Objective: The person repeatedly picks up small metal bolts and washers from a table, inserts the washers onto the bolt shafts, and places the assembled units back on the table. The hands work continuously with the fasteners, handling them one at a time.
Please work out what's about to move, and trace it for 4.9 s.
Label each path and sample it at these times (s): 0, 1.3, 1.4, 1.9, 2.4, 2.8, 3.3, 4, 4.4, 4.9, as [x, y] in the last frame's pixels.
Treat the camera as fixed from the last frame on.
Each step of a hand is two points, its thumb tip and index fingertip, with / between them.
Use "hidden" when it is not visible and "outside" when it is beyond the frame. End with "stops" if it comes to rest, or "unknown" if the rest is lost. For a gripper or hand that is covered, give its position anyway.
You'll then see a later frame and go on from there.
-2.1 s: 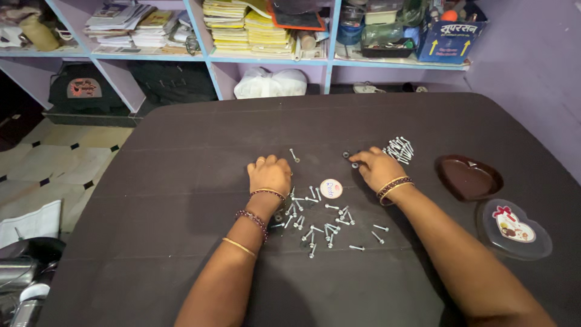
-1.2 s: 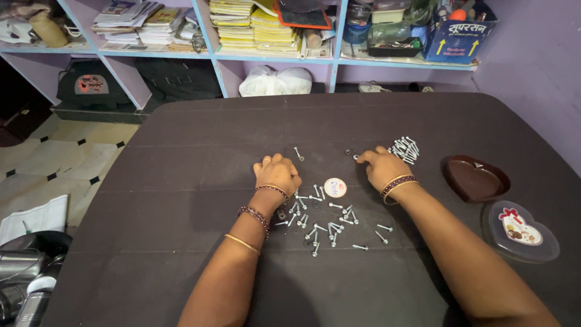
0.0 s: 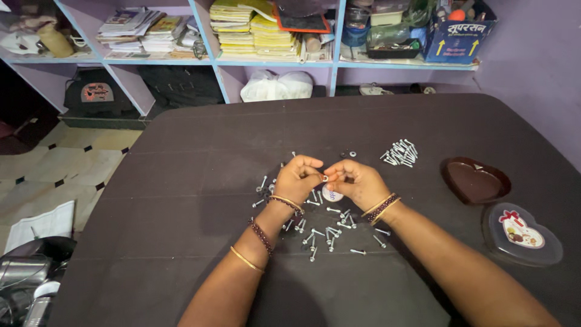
small metal washer: [325, 179] hidden hidden [352, 155] [351, 155] stops
small metal washer: hidden hidden hidden hidden hidden hidden [329, 176] [338, 164] [360, 164] [356, 167]
left hand: [321, 176]/[320, 165] [306, 181]/[307, 161] [305, 180]/[306, 165] [292, 177]/[295, 171] [291, 182]/[289, 180] [311, 174]/[303, 168] [322, 174]/[318, 164] [299, 169]/[309, 162] [264, 185]/[264, 182] [284, 188]/[279, 187]
right hand: [330, 185]/[326, 174] [360, 168]/[362, 166] [358, 166]/[361, 166] [369, 163]/[361, 156] [365, 168]/[355, 156] [364, 159]/[357, 149] [334, 180]/[328, 170] [347, 165]/[341, 164] [367, 164]/[364, 164] [360, 165]/[361, 166]

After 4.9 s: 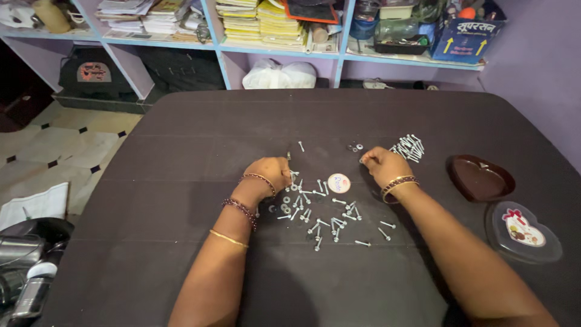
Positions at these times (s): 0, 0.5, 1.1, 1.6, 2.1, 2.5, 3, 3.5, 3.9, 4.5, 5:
large metal washer: hidden hidden [297, 173] [311, 174] [326, 174] [331, 169] [333, 165] [333, 169] [334, 170] [363, 158] [364, 158]
left hand: [288, 179]/[282, 178] [293, 180]/[282, 173] [296, 181]/[290, 168] [288, 175]/[287, 175] [321, 172]/[321, 160] [287, 154]/[292, 126] [327, 170]/[323, 161] [325, 172]/[324, 172] [327, 173]/[326, 174] [258, 149]/[258, 147] [277, 184]/[268, 179]
right hand: [365, 160]/[366, 161] [370, 159]/[365, 153] [369, 160]/[364, 157] [357, 165]/[351, 161] [328, 184]/[326, 167] [339, 175]/[336, 161] [343, 168]/[338, 159] [346, 163]/[341, 156] [344, 162]/[339, 157] [367, 159]/[367, 154] [379, 153]/[374, 149]

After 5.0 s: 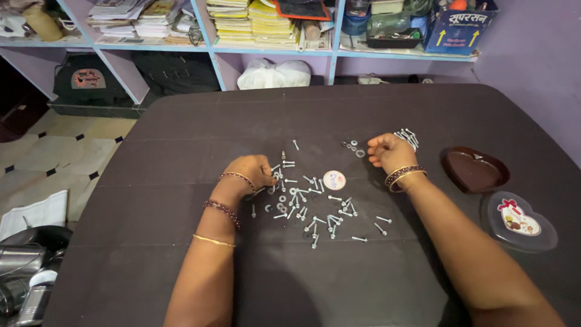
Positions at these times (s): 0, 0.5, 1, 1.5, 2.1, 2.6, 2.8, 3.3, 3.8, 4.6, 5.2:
large metal washer: [360, 153] [366, 142] stops
small metal washer: hidden hidden hidden hidden [331, 168] [332, 169] [330, 165] [328, 170] [341, 169] [348, 156] [353, 146]
left hand: [273, 183]/[264, 179] [270, 177]/[265, 179] [277, 179]/[267, 177] [277, 175]/[275, 173] [327, 171]/[327, 165] [327, 171]/[327, 168] [323, 164]/[327, 165] [318, 166]/[323, 168] [294, 152]/[299, 150] [314, 200]/[310, 190] [322, 185]/[316, 183]
right hand: [376, 148]/[370, 144] [373, 159]/[364, 145] [371, 158]/[367, 144] [353, 164]/[348, 153] [335, 166]/[330, 160] [340, 164]/[336, 159] [342, 160]/[335, 154] [334, 175]/[333, 166] [346, 171]/[344, 166] [369, 152]/[373, 151] [366, 161]/[356, 150]

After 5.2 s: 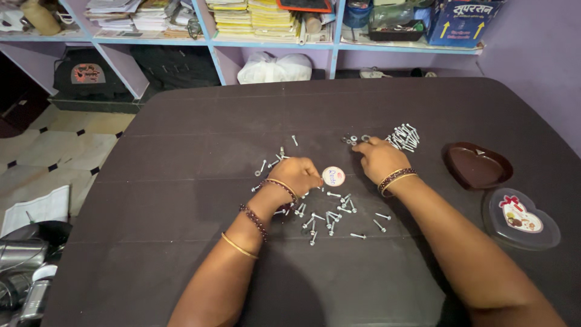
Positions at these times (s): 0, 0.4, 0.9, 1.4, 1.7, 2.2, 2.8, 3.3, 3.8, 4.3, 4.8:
small gray washer: hidden [324, 168] [328, 167] [345, 168] [355, 148] stops
left hand: [320, 182]/[315, 181] [315, 165]/[318, 168] [317, 172]/[323, 169] [313, 165]/[310, 168] [289, 183]/[290, 182] [289, 186]/[289, 180] [291, 178]/[290, 179] [314, 167]/[312, 157] [318, 168]/[319, 159] [321, 169]/[329, 159] [324, 159]/[332, 161]
right hand: [365, 158]/[355, 147] [337, 174]/[331, 158] [332, 172]/[330, 164] [346, 171]/[351, 163] [373, 163]/[376, 162] [373, 157]/[366, 154] [377, 155]/[370, 144] [327, 182]/[323, 167] [329, 177]/[329, 167] [328, 176]/[332, 171] [331, 178]/[334, 173]

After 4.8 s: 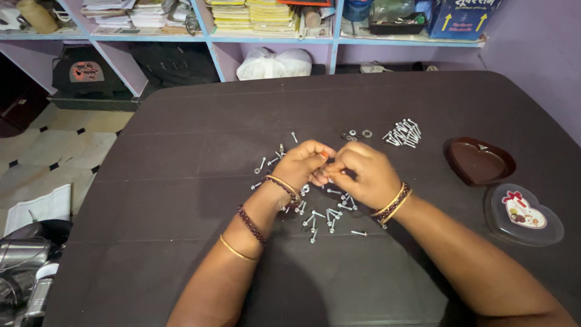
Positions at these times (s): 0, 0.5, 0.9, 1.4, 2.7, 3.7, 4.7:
silver metal washer: [328, 161] [329, 159] [329, 162] hidden [383, 136] [356, 147] [359, 138]
left hand: [324, 155]/[332, 156] [323, 160]/[328, 157] [325, 158]/[327, 156] [333, 175]/[330, 165] [282, 146]/[283, 143] [276, 148]/[276, 148] [271, 157]/[282, 160]
right hand: [332, 174]/[334, 168] [338, 167]/[355, 150] [331, 170]/[335, 160] [335, 184]/[335, 174] [387, 137]/[386, 132] [377, 153]/[361, 147] [376, 155]/[357, 141]

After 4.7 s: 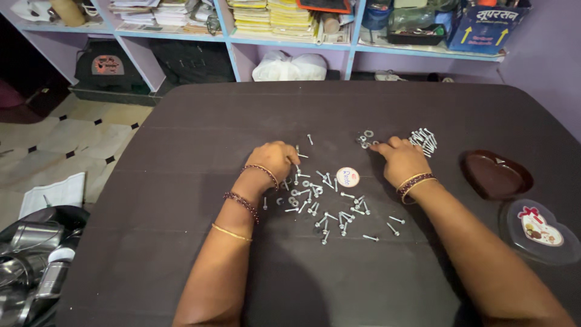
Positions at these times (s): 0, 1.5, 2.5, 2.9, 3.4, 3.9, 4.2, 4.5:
small metal washer: hidden [341, 169] [347, 163] [375, 144] stops
left hand: [285, 158]/[296, 162] [336, 163]/[336, 150] [339, 158]/[339, 149] [326, 154]/[327, 150] [322, 154]/[322, 150] [335, 172]/[337, 169] [331, 170]/[334, 167] [312, 161]/[321, 160]
right hand: [390, 162]/[372, 147] [348, 170]/[349, 163] [356, 160]/[358, 157] [387, 157]/[385, 155] [386, 153]/[380, 144] [379, 144]/[380, 143] [376, 145]/[378, 144] [382, 154]/[377, 148]

